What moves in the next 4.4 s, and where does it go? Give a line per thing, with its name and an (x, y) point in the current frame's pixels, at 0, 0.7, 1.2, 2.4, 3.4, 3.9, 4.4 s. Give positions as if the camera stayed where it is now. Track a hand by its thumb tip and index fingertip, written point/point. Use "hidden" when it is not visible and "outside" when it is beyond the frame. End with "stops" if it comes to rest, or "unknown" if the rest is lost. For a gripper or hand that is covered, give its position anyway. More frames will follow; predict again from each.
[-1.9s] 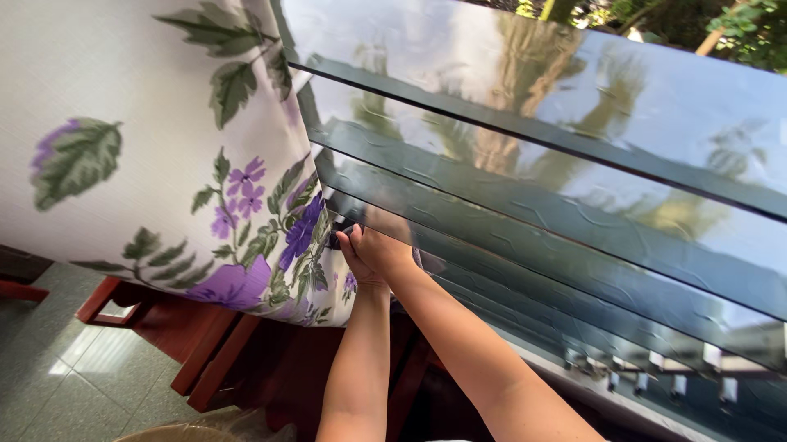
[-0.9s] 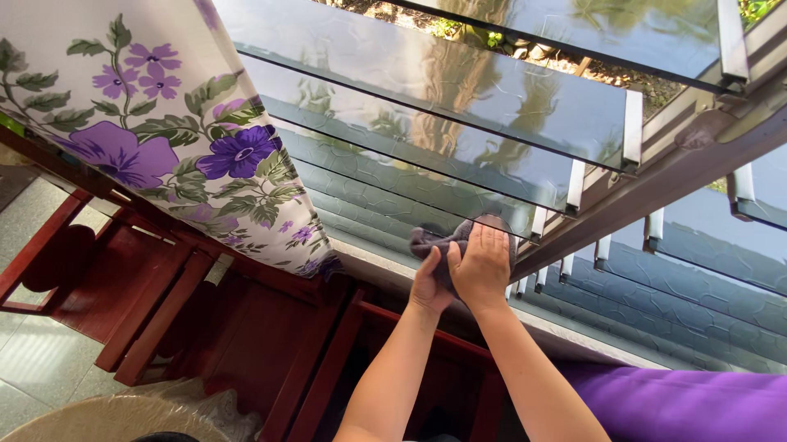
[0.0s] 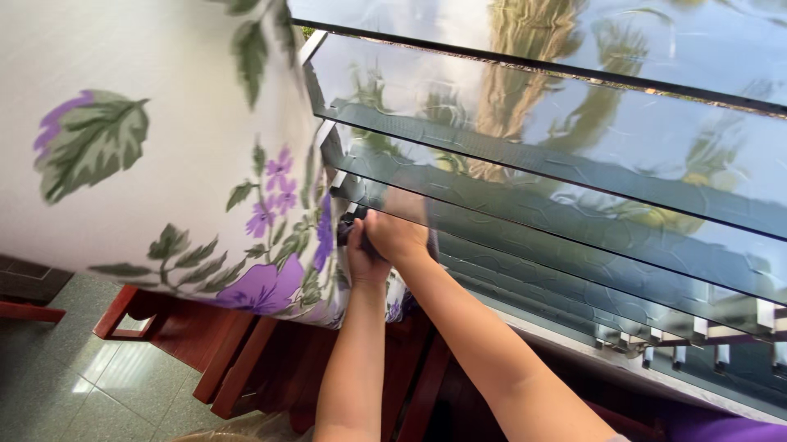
dark gray cleaning cloth: (354, 231) (528, 288) (609, 357) (366, 234) (567, 307) (586, 358) (533, 307)
left hand: (355, 222)/(372, 217) (510, 291)/(547, 267) (593, 361)/(595, 347) (372, 226)/(387, 222) (566, 305)/(594, 294) (572, 359)/(569, 343) (533, 295)/(547, 293)
right hand: (370, 210)/(389, 192) (548, 282)/(571, 245) (641, 370)/(643, 346) (378, 227)/(388, 225) (592, 301)/(611, 272) (614, 364)/(613, 343) (551, 299)/(568, 278)

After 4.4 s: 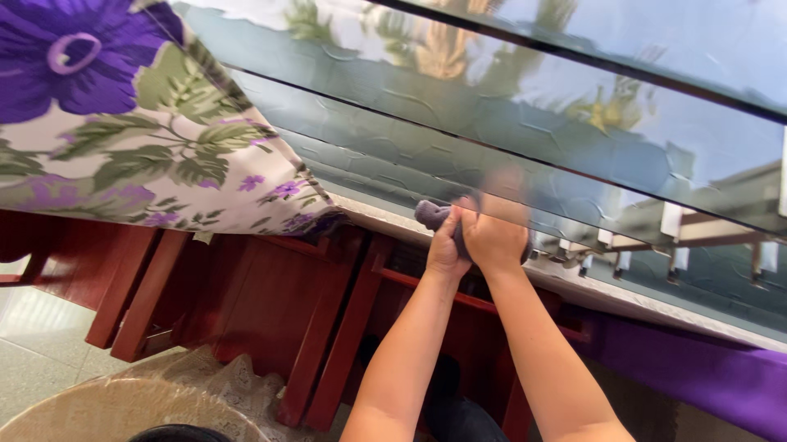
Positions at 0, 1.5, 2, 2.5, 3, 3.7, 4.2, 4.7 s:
dark gray cleaning cloth: (449, 220) (415, 165) (453, 261) (436, 211) (326, 150) (284, 145) (416, 200) (439, 290)
left hand: (454, 208)/(470, 207) (428, 182)/(461, 164) (448, 272)/(464, 257) (417, 202)/(443, 196) (304, 150)/(324, 136) (267, 142)/(297, 121) (406, 209)/(437, 191) (440, 272)/(457, 275)
right hand: (464, 208)/(486, 184) (439, 165)/(460, 140) (477, 270)/(477, 241) (438, 201)/(472, 188) (312, 136)/(340, 137) (285, 122)/(298, 118) (430, 192)/(441, 190) (452, 279)/(465, 256)

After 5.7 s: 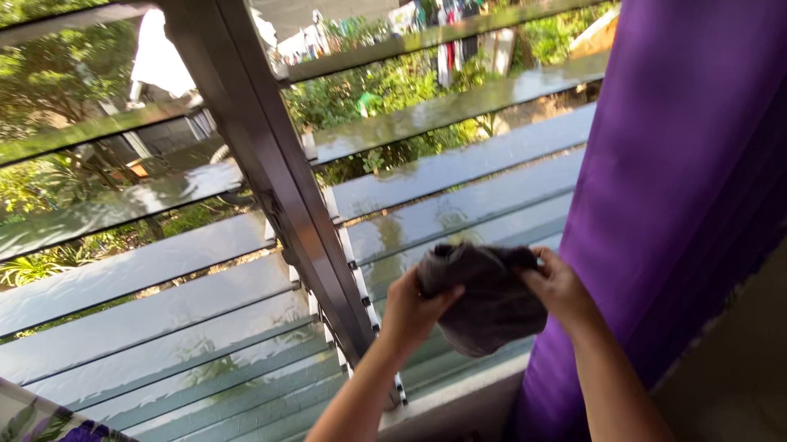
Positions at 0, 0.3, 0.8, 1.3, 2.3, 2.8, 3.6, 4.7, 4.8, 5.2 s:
dark gray cleaning cloth: (486, 295) (507, 288) (470, 303) (498, 240) (307, 44) (363, 42) (432, 7) (514, 11) (471, 20) (324, 24)
left hand: (459, 286)/(444, 272) (493, 285)/(455, 233) (477, 250)/(484, 251) (445, 287)/(446, 274) (280, 55)/(299, 40) (259, 36)/(283, 19) outside outside outside outside
right hand: (516, 266)/(513, 252) (560, 250)/(536, 239) (475, 326)/(503, 256) (537, 162)/(539, 149) outside/(250, 13) outside outside outside outside outside

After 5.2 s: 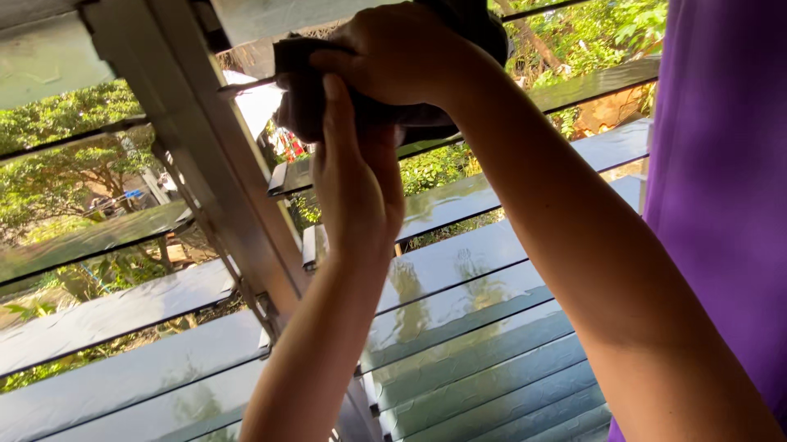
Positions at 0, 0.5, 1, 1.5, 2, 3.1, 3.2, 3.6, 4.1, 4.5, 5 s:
dark gray cleaning cloth: (381, 104) (426, 145) (383, 192) (493, 148) (619, 123) (441, 189) (433, 232) (436, 233) (459, 216) (555, 206) (631, 172)
left hand: (322, 88)/(347, 66) (385, 234)/(415, 210) (295, 174)/(339, 139) (444, 131)/(467, 104) (599, 93)/(604, 79) (404, 253)/(427, 217) (404, 293)/(429, 252) (378, 250)/(383, 225) (391, 209)/(409, 190) (519, 185)/(521, 169) (619, 147)/(621, 137)
right hand: (326, 61)/(334, 44) (378, 104)/(382, 75) (304, 164)/(309, 170) (444, 129)/(439, 141) (594, 93)/(580, 106) (374, 180)/(363, 139) (405, 199)/(403, 155) (404, 179)/(418, 177) (401, 207)/(393, 194) (520, 181)/(505, 174) (612, 145)/(592, 138)

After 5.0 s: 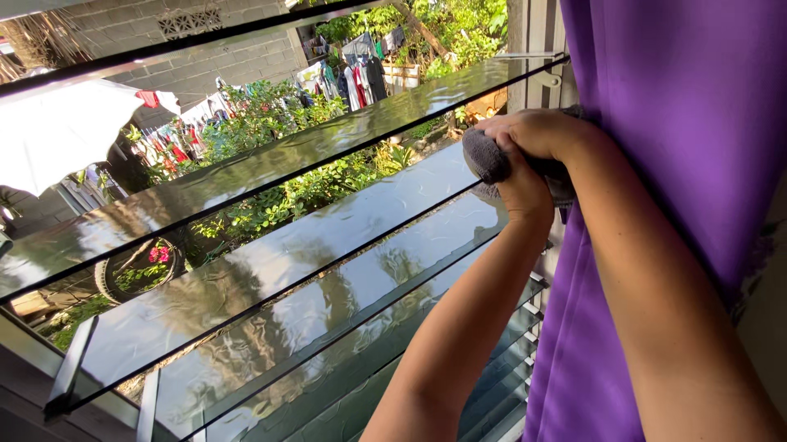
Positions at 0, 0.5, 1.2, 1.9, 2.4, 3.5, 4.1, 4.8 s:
dark gray cleaning cloth: (516, 160) (441, 193) (340, 252) (511, 143) (444, 267) (502, 214) (502, 220) (243, 428)
left hand: (502, 136)/(503, 124) (396, 200)/(400, 187) (251, 258)/(282, 255) (512, 134)/(533, 133) (473, 331)/(373, 280) (519, 229)/(466, 201) (496, 235)/(466, 216) outside
right hand: (496, 133)/(477, 127) (405, 172)/(418, 154) (262, 273)/(268, 240) (530, 130)/(524, 129) (520, 262)/(513, 239) (513, 196)/(505, 188) (513, 195)/(512, 189) (171, 421)/(164, 371)

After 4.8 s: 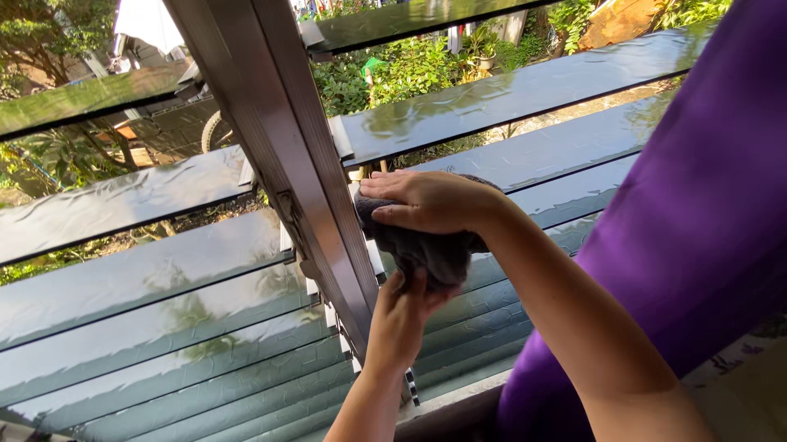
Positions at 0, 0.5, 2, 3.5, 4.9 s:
dark gray cleaning cloth: (424, 236) (544, 189) (422, 258) (601, 194) (663, 166)
left hand: (422, 264)/(436, 255) (521, 171)/(508, 168) (430, 293)/(384, 263) (620, 236)/(612, 201) (639, 187)/(632, 183)
right hand: (382, 217)/(366, 190) (548, 190)/(535, 165) (430, 217)/(439, 213) (597, 177)/(589, 171) (642, 179)/(633, 164)

